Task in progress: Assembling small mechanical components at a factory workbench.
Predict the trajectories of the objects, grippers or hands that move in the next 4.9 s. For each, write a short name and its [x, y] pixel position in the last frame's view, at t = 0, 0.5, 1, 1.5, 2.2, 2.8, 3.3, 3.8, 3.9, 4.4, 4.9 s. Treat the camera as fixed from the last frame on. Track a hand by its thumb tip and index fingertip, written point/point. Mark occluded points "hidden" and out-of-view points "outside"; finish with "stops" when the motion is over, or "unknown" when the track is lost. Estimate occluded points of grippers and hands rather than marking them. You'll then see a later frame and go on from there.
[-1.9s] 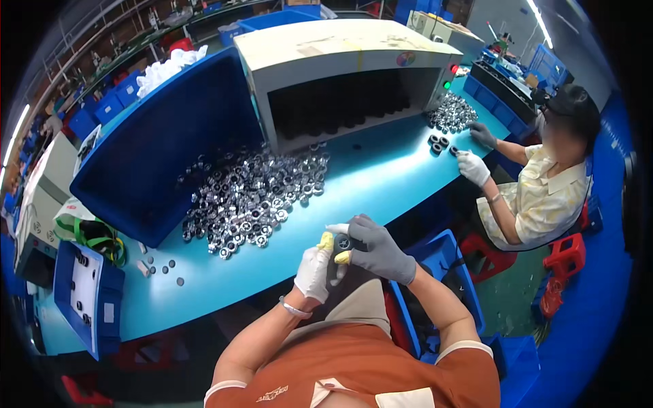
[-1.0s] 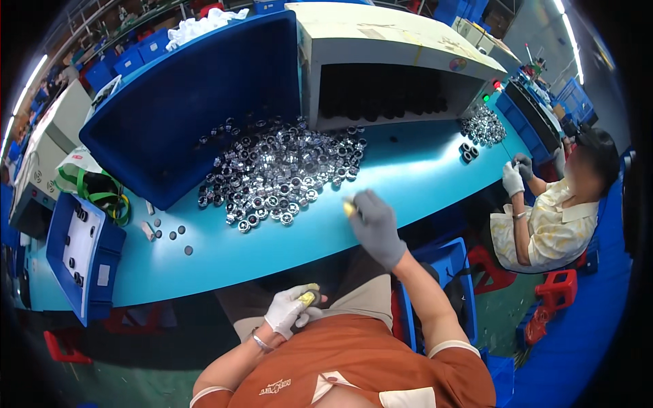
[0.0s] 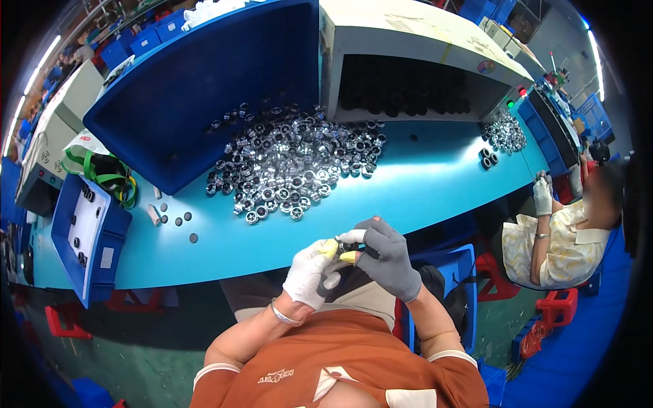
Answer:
black rubber toy tire: [338, 248] [345, 240] [359, 236] [379, 204] [396, 202] [393, 201] [387, 225] [372, 241] [371, 243] [371, 252] [371, 263]
chrome wheel hub: [348, 246] [348, 244] [363, 242] [381, 222] [396, 203] [393, 201] hidden hidden hidden hidden [367, 264]
left hand: [331, 244]/[340, 245] [343, 247]/[346, 235] [364, 245]/[353, 232] [359, 217]/[357, 201] [389, 204]/[393, 197] [389, 206]/[393, 194] [386, 229]/[385, 223] [367, 247]/[372, 241] [368, 250]/[373, 246] [362, 257]/[370, 247] [355, 258]/[364, 268]
right hand: [359, 252]/[346, 238] [356, 253]/[351, 219] [363, 242]/[363, 225] [383, 211]/[385, 197] [408, 205]/[409, 196] [403, 208]/[403, 197] [396, 232]/[389, 213] [381, 246]/[376, 228] [379, 250]/[372, 233] [373, 264]/[364, 236] [368, 274]/[366, 248]

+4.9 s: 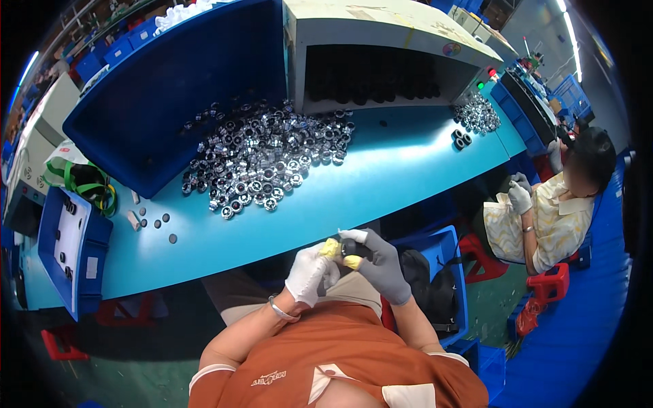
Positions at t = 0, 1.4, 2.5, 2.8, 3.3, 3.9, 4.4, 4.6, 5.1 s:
black rubber toy tire: [349, 248] [337, 253] [316, 272] [311, 277] [334, 212] [274, 228] [250, 237] [272, 230] [320, 242]
chrome wheel hub: hidden hidden [354, 157] [349, 155] [350, 220] hidden hidden hidden hidden
chrome wheel hub: hidden hidden hidden hidden [339, 159] [339, 159] [339, 159] [344, 161] [339, 186]
left hand: [333, 244]/[344, 254] [325, 254]/[342, 254] [311, 304]/[322, 293] [306, 279]/[308, 262] [333, 213]/[330, 201] [279, 230]/[274, 216] [250, 243]/[253, 229] [263, 234]/[272, 223] [312, 242]/[318, 231]
right hand: [347, 259]/[343, 232] [343, 267]/[338, 237] [360, 167]/[357, 153] [349, 159]/[351, 151] [362, 214]/[350, 204] [376, 223]/[366, 218] [356, 168]/[351, 155] [345, 167]/[345, 157] [329, 245]/[313, 226]

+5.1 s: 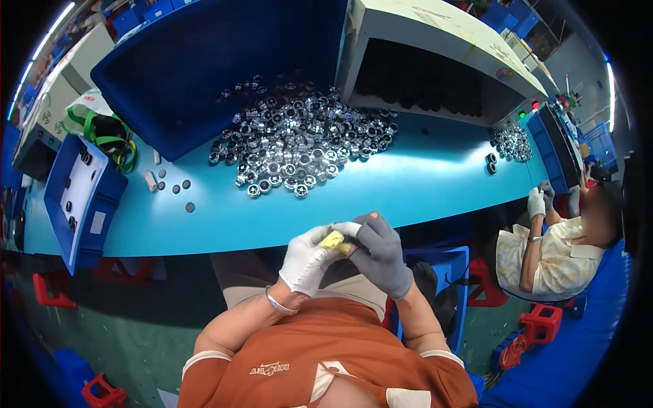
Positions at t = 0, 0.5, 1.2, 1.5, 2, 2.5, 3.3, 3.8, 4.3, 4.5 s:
black rubber toy tire: [345, 240] [363, 219] [372, 197] [375, 207] [382, 210] [373, 211] [376, 214] [393, 209] [415, 191] [416, 191]
chrome wheel hub: [377, 188] [366, 227] [377, 203] [383, 211] [393, 214] [404, 213] [378, 217] [394, 216] [411, 196] [416, 190]
left hand: [337, 238]/[344, 228] [373, 230]/[358, 212] [365, 206]/[369, 191] [363, 203]/[373, 200] [376, 218]/[379, 200] [379, 221]/[376, 201] [375, 221]/[376, 208] [398, 213]/[394, 198] [377, 208]/[376, 183] [376, 216]/[381, 199]
right hand: [354, 245]/[343, 224] [366, 230]/[368, 200] [379, 214]/[386, 188] [388, 217]/[392, 195] [390, 217]/[396, 205] [400, 217]/[405, 204] [390, 228]/[393, 195] [396, 213]/[400, 198] [416, 199]/[421, 182] [435, 188]/[433, 171]

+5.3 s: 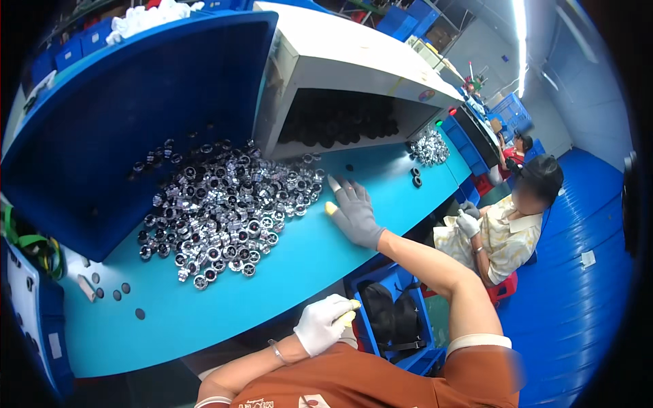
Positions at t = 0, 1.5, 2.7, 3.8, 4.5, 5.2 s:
black rubber toy tire: hidden [258, 332] [257, 347] [258, 351] [261, 349] [263, 346]
left hand: [352, 315]/[356, 305] [248, 338]/[258, 332] [261, 348]/[261, 345] [256, 353]/[256, 348] [239, 337]/[234, 335] [271, 350]/[267, 342]
right hand: [331, 205]/[335, 177] [265, 343]/[259, 329] [272, 355]/[254, 341] [267, 349]/[250, 347] [274, 293]/[271, 286] [289, 259]/[293, 250]

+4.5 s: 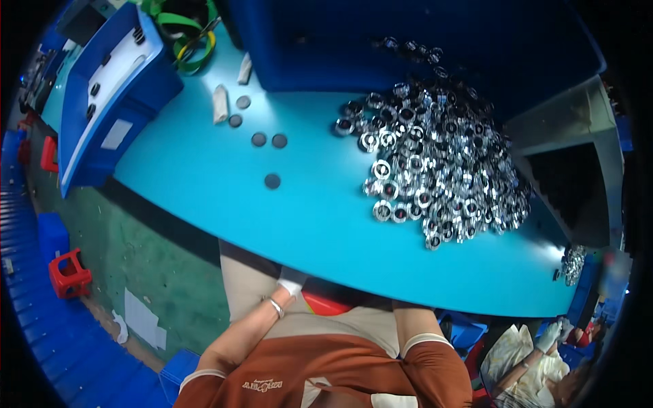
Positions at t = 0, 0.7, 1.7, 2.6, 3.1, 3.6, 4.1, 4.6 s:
black rubber toy tire: [327, 288] [328, 286] [278, 243] [276, 244] [283, 247] [289, 248] [294, 242] [316, 245]
left hand: [315, 257]/[311, 250] [333, 295]/[336, 285] [280, 247]/[282, 233] [275, 248]/[278, 233] [282, 247]/[285, 234] [287, 248]/[287, 231] [294, 243]/[295, 229] [318, 245]/[318, 237]
right hand: [381, 250]/[382, 242] [423, 239]/[432, 235] [434, 253]/[437, 252] [427, 235]/[429, 234] [437, 235]/[439, 232] [446, 239]/[448, 235] [449, 258]/[453, 251] [368, 326]/[373, 313]

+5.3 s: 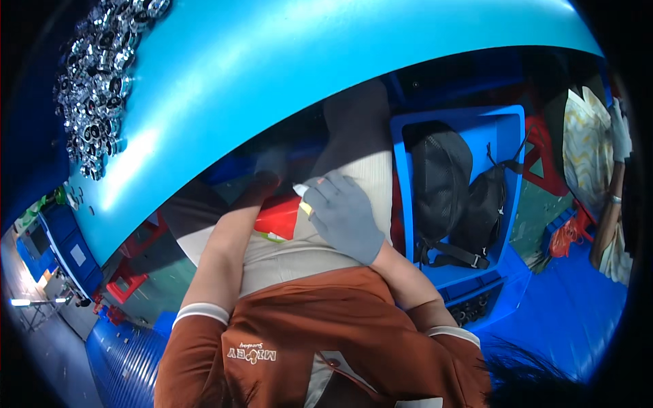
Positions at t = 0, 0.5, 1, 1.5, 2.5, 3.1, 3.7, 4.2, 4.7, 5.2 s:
left hand: [285, 162]/[287, 144] [285, 167]/[287, 162] [275, 173]/[275, 156] [125, 365]/[144, 348] [123, 350]/[125, 335] [186, 177]/[186, 166] [203, 192]/[203, 185] [212, 240]/[209, 231] unknown
right hand: [314, 213]/[303, 186] [313, 195]/[312, 187] [310, 160]/[307, 148] [213, 323]/[215, 281] [313, 359]/[311, 343] [263, 233]/[263, 224] [272, 222]/[272, 216] [232, 211]/[225, 205] outside outside

